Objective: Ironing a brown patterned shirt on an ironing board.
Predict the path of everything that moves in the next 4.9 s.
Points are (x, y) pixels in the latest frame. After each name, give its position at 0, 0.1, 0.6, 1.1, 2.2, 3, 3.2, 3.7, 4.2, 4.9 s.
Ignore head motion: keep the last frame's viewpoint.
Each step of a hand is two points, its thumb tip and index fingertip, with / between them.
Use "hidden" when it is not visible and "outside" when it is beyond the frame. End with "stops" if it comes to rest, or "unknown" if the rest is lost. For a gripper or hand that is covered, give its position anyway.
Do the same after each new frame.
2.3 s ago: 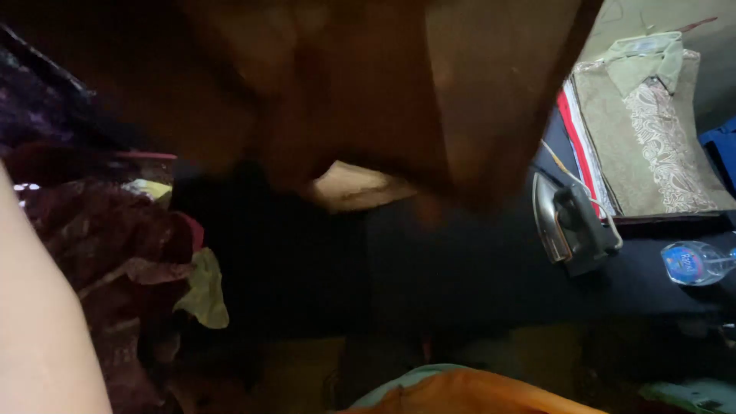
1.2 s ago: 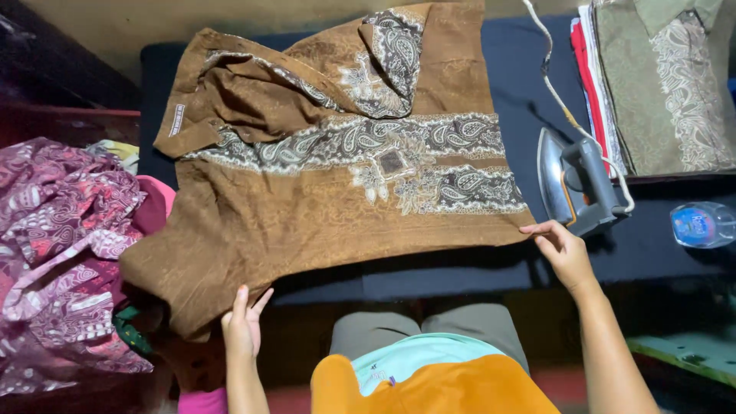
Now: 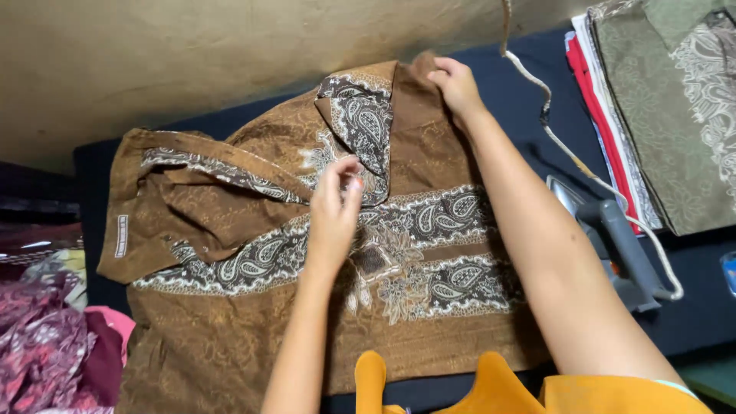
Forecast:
brown patterned shirt: (293, 236) (288, 233) (318, 230) (329, 217) (319, 235) (308, 259) (316, 260) (325, 265) (325, 261) (321, 265)
left hand: (358, 179)/(357, 162) (336, 154)/(326, 142) (309, 241)/(303, 217) (448, 104)/(418, 62) (354, 265)/(355, 255) outside (176, 402)/(130, 413) outside (190, 411)/(181, 406) outside
right hand: (423, 74)/(428, 63) (383, 140)/(371, 130) (443, 83)/(442, 75) (529, 227)/(540, 201) (546, 325)/(550, 326) (555, 317)/(563, 308) (559, 311)/(567, 303) (575, 295)/(584, 288) (577, 296)/(580, 291) (579, 302)/(577, 300)

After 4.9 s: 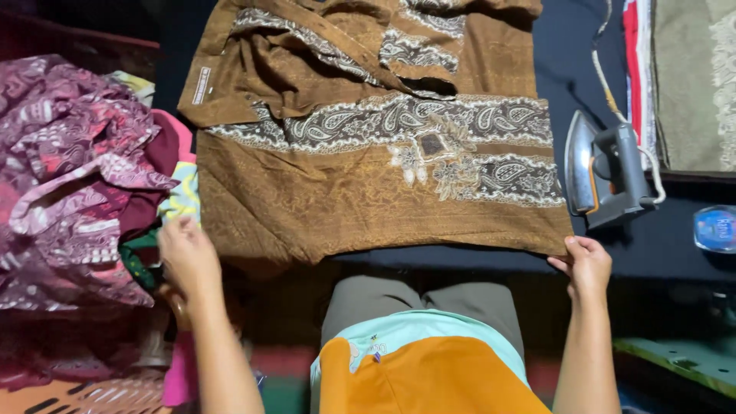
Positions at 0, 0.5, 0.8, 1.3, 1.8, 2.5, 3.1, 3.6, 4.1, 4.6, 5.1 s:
grey and orange clothes iron: (606, 170) (606, 170) (606, 170) (606, 170) (612, 158) (600, 165) (462, 190) (539, 174) (477, 172) stops
left hand: (193, 228)/(188, 220) (239, 128)/(242, 101) (236, 121)/(237, 110) (209, 107)/(207, 106) (197, 111)/(195, 102) (203, 147)/(199, 148) (192, 159)/(191, 161) (198, 155)/(197, 157) (197, 152)/(195, 147) (198, 146)/(195, 143) (199, 144)/(197, 142)
right hand: (572, 240)/(569, 240) (531, 140)/(533, 130) (530, 109)/(532, 98) (567, 94)/(565, 87) (628, 146)/(657, 142) (603, 148)/(639, 154) (459, 178)/(471, 175) (538, 152)/(561, 150) (480, 130)/(479, 145) (550, 77)/(551, 85) (502, 77)/(521, 83)

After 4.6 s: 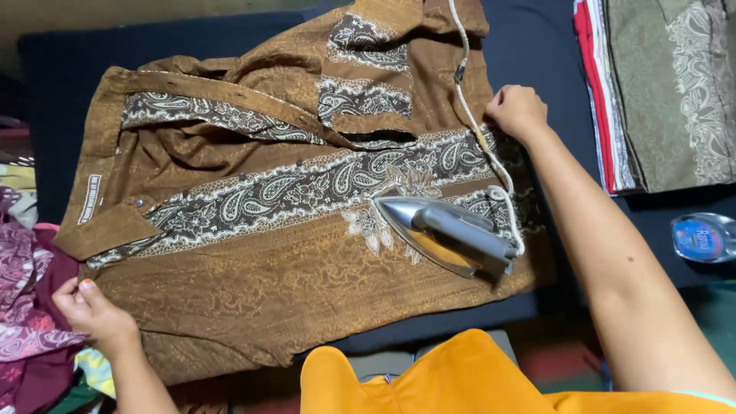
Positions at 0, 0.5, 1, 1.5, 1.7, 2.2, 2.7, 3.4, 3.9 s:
brown patterned shirt: (287, 190) (287, 194) (289, 200) (298, 208) (297, 210) (304, 212) (297, 210) (289, 206) (266, 207)
grey and orange clothes iron: (446, 235) (446, 235) (491, 201) (462, 240) (378, 269) (349, 317) (513, 240) (256, 279) (215, 298)
left hand: (83, 286)/(78, 281) (82, 287)/(79, 283) (83, 290)/(80, 286) (76, 307)/(77, 302) (70, 316)/(68, 309) (76, 304)/(74, 297) (70, 313)/(69, 304) (69, 308)/(66, 301) (62, 311)/(59, 304)
right hand: (498, 106)/(501, 112) (447, 142)/(470, 143) (486, 170)/(515, 179) (448, 238)/(472, 223) (365, 281)/(378, 260) (340, 340)/(337, 329) (499, 230)/(532, 230) (238, 297)/(233, 270) (191, 322)/(184, 299)

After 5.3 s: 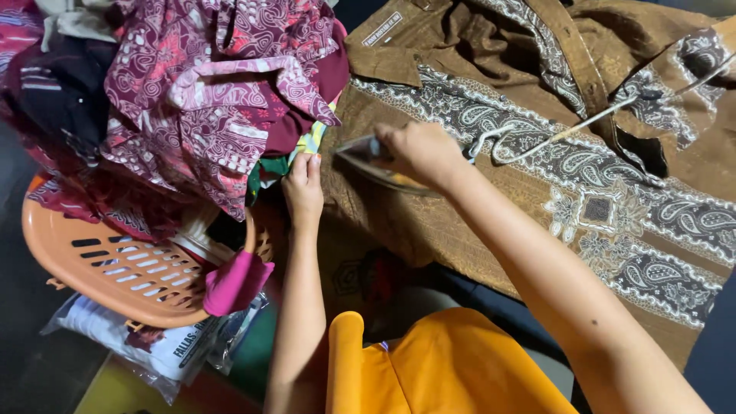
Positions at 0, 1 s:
brown patterned shirt: (523, 144) (570, 129)
grey and orange clothes iron: (385, 161) (516, 169)
left hand: (316, 155)/(316, 161) (325, 153)/(328, 152)
right hand: (381, 161)/(388, 138) (512, 155)/(537, 143)

